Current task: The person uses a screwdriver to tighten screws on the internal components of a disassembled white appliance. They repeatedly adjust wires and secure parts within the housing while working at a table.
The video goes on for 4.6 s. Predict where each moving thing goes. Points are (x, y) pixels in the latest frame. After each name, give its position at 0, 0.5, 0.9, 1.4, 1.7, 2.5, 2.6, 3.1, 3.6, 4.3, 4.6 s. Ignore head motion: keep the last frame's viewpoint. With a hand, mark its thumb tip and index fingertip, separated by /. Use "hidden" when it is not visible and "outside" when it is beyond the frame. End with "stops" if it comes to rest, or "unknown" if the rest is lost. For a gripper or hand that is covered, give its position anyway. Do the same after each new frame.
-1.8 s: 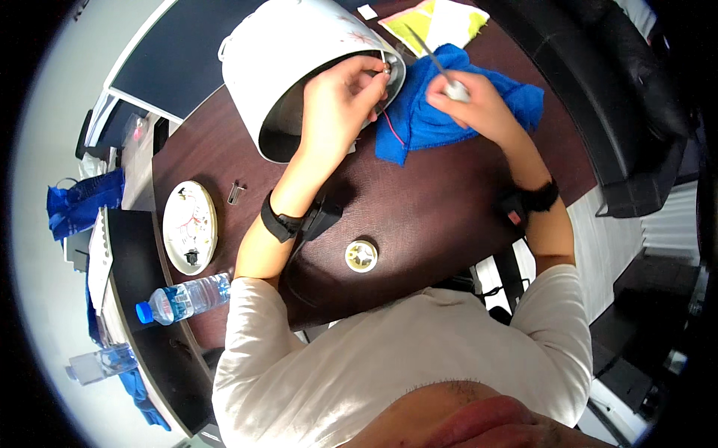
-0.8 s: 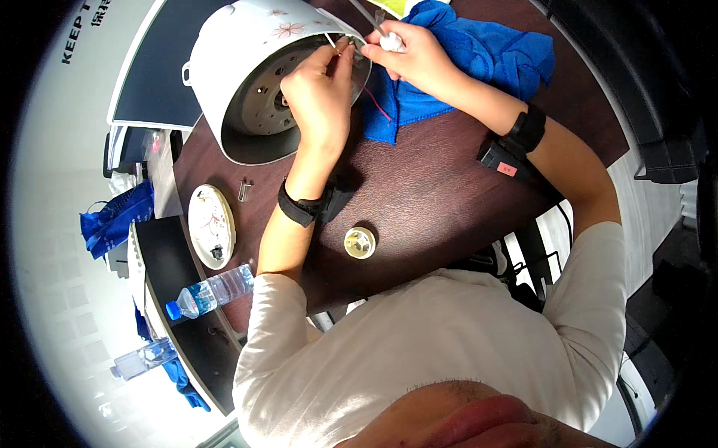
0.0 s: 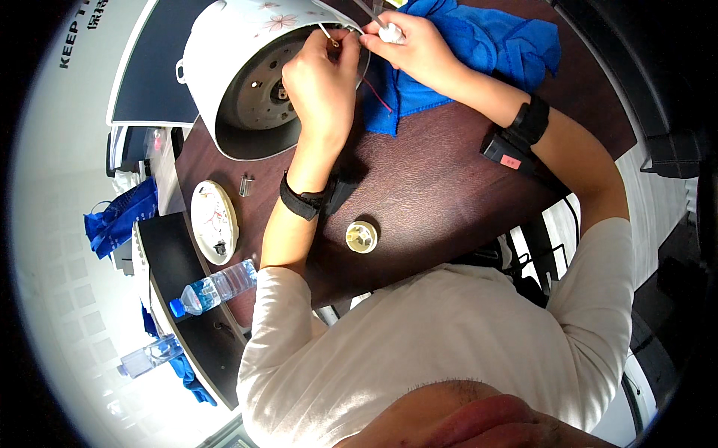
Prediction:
screwdriver with grey and white handle: (385, 29) (387, 30) (400, 32) (447, 82) (443, 83) (439, 84) (437, 84) (434, 89) (427, 93) (428, 92) (418, 92)
white rice cooker housing: (269, 72) (270, 70) (273, 68) (276, 68) (276, 69) (277, 67) (277, 66) (285, 62) (299, 58) stops
left hand: (349, 36)/(341, 39) (353, 36)/(343, 30) (356, 36)/(352, 33) (360, 30)/(353, 22) (360, 32)/(353, 23) (361, 30)/(356, 23) (358, 28)/(354, 21) (367, 23)/(366, 20) (386, 25)/(370, 10) (396, 23)/(375, 8) (395, 22)/(372, 5)
right hand: (359, 41)/(361, 33) (361, 42)/(362, 33) (373, 49)/(379, 39) (433, 93)/(438, 81) (428, 96)/(436, 79) (424, 89)/(418, 88) (425, 87)/(413, 89) (420, 89)/(417, 92) (431, 78)/(406, 94) (423, 112)/(424, 107) (433, 102)/(408, 107)

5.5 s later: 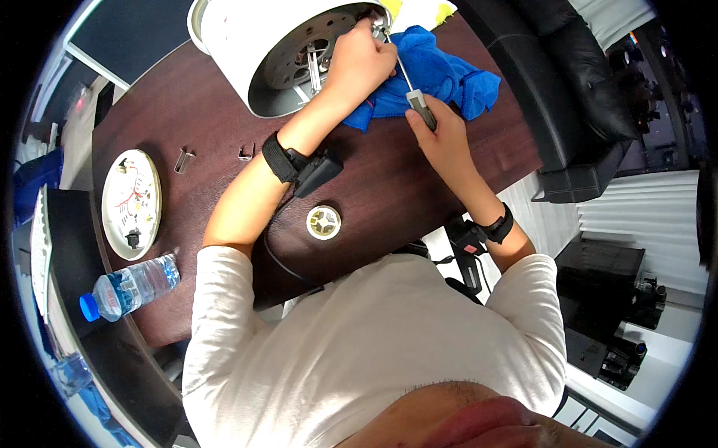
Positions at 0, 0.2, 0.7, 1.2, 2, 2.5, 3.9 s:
screwdriver with grey and white handle: (414, 97) (415, 96) (428, 87) (427, 80) (409, 97) (420, 99) (427, 99)
right hand: (408, 112)/(414, 105) (412, 111)/(417, 102) (424, 107)/(438, 90) (428, 102)/(438, 83) (412, 106)/(396, 108) (418, 126)/(429, 98) (424, 127)/(435, 98)

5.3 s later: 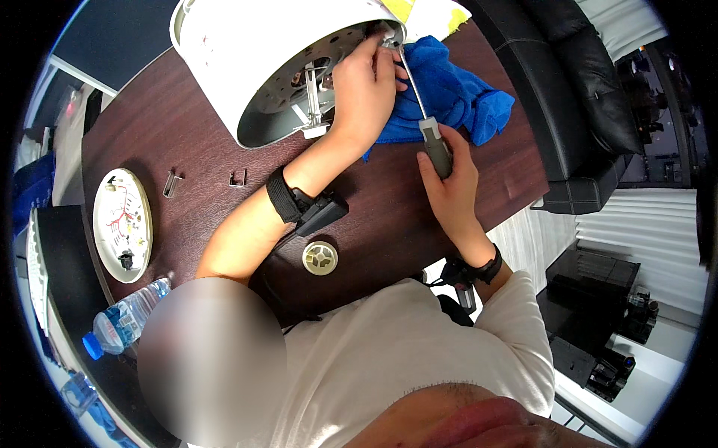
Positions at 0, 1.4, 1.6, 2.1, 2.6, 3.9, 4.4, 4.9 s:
screwdriver with grey and white handle: (429, 125) (434, 135) (434, 141) (435, 142) (457, 138) (436, 143) stops
left hand: (390, 51)/(391, 36) (394, 49)/(400, 48) (398, 51)/(401, 53) (388, 52)/(396, 56) (398, 82)/(403, 78) (394, 162)/(393, 156) (401, 102)/(392, 86) (379, 79)/(374, 64)
right hand: (421, 156)/(437, 127) (423, 165)/(441, 135) (424, 171)/(440, 140) (426, 173)/(439, 142) (448, 168)/(460, 140) (438, 163)/(445, 139) (403, 111)/(409, 100) (395, 81)/(397, 74)

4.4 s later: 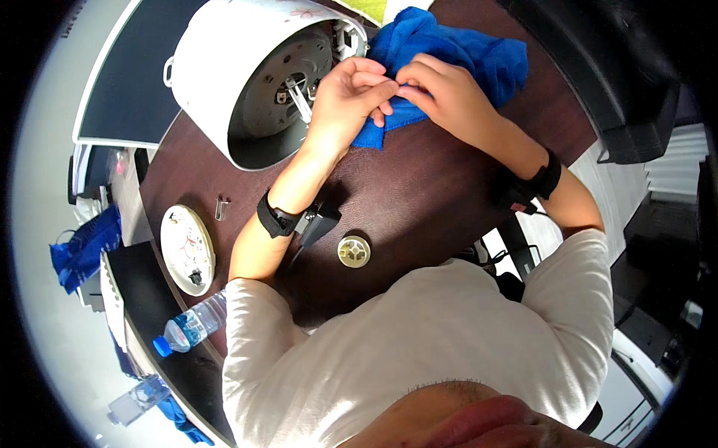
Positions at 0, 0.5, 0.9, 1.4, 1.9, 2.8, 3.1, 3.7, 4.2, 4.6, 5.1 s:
white rice cooker housing: (263, 78) (263, 78) (263, 76) (266, 76) (262, 83) (275, 87) stops
left hand: (394, 85)/(383, 72) (365, 70)/(357, 57) (355, 70)/(332, 32) (355, 67)/(340, 35) (358, 66)/(335, 40) (372, 51)/(383, 58) (357, 43)/(362, 44) (347, 46)/(360, 41) (362, 38)/(374, 28) (368, 32)/(377, 18) (382, 32)/(375, 16)
right hand: (400, 93)/(402, 80) (380, 67)/(380, 59) (357, 44)/(354, 36) (368, 44)/(363, 34) (384, 49)/(371, 47) (387, 56)/(381, 51) (372, 50)/(370, 37) (366, 43)/(362, 35) (367, 30)/(362, 22) (373, 19)/(363, 10) (377, 14)/(372, 8)

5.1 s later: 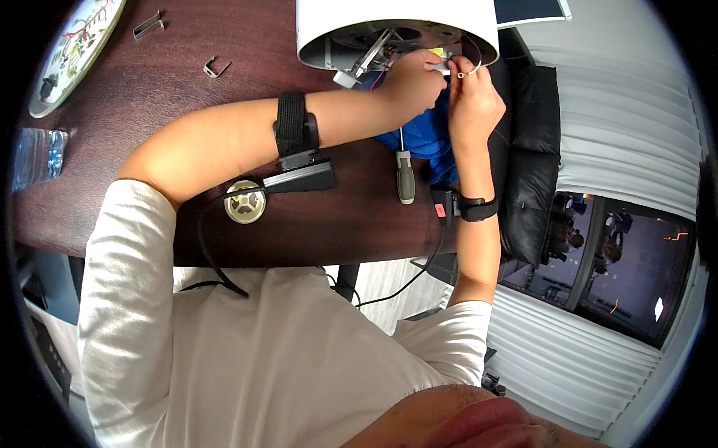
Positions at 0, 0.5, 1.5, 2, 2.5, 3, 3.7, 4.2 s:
screwdriver with grey and white handle: (404, 158) (404, 158) (404, 158) (404, 158) (404, 158) (404, 158) (430, 152) (436, 131)
white rice cooker housing: (396, 25) (396, 25) (412, 9) (424, 11) (418, 6) (419, 6) (414, 5) (422, 9)
left hand: (438, 76)/(441, 61) (436, 78)/(442, 63) (424, 79)/(447, 53) (421, 75)/(451, 55) (414, 75)/(447, 52) (416, 74)/(450, 49) (418, 70)/(442, 38) (420, 76)/(439, 39)
right hand: (451, 66)/(457, 61) (448, 65)/(453, 61) (439, 60)/(440, 67) (440, 60)/(442, 66) (439, 57)/(442, 64) (433, 81)/(442, 87) (416, 165)/(425, 163) (422, 142)/(428, 138)

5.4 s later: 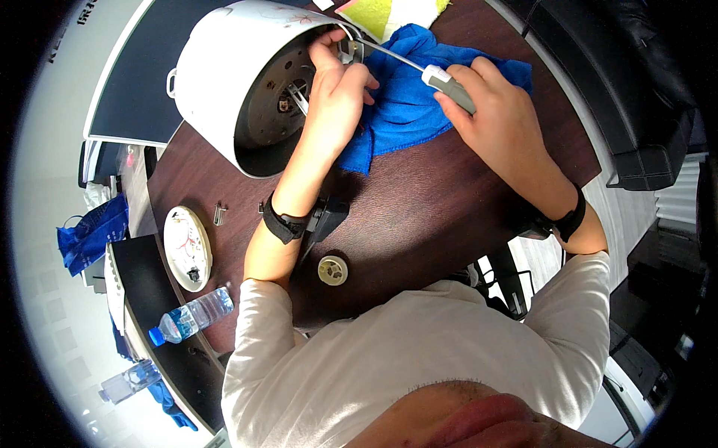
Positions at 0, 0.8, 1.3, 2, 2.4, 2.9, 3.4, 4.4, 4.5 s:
screwdriver with grey and white handle: (432, 75) (421, 76) (428, 73) (433, 85) (432, 77) (436, 73) (434, 61) (399, 75) (398, 73)
white rice cooker housing: (265, 84) (263, 86) (263, 84) (265, 85) (263, 84) (269, 84) (265, 86) (241, 102) (241, 102)
left hand: (356, 67)/(346, 43) (347, 78)/(342, 46) (350, 79)/(353, 61) (368, 80)/(365, 74) (364, 76)/(365, 75) (382, 78)/(375, 73) (383, 69)/(376, 65) (323, 81)/(326, 81) (312, 83)/(317, 84)
right hand: (438, 98)/(452, 80) (426, 98)/(444, 85) (426, 86)/(446, 92) (434, 102)/(443, 87) (437, 91)/(440, 84) (443, 83)/(448, 71) (442, 78)/(446, 58) (400, 91)/(412, 74) (400, 91)/(414, 71)

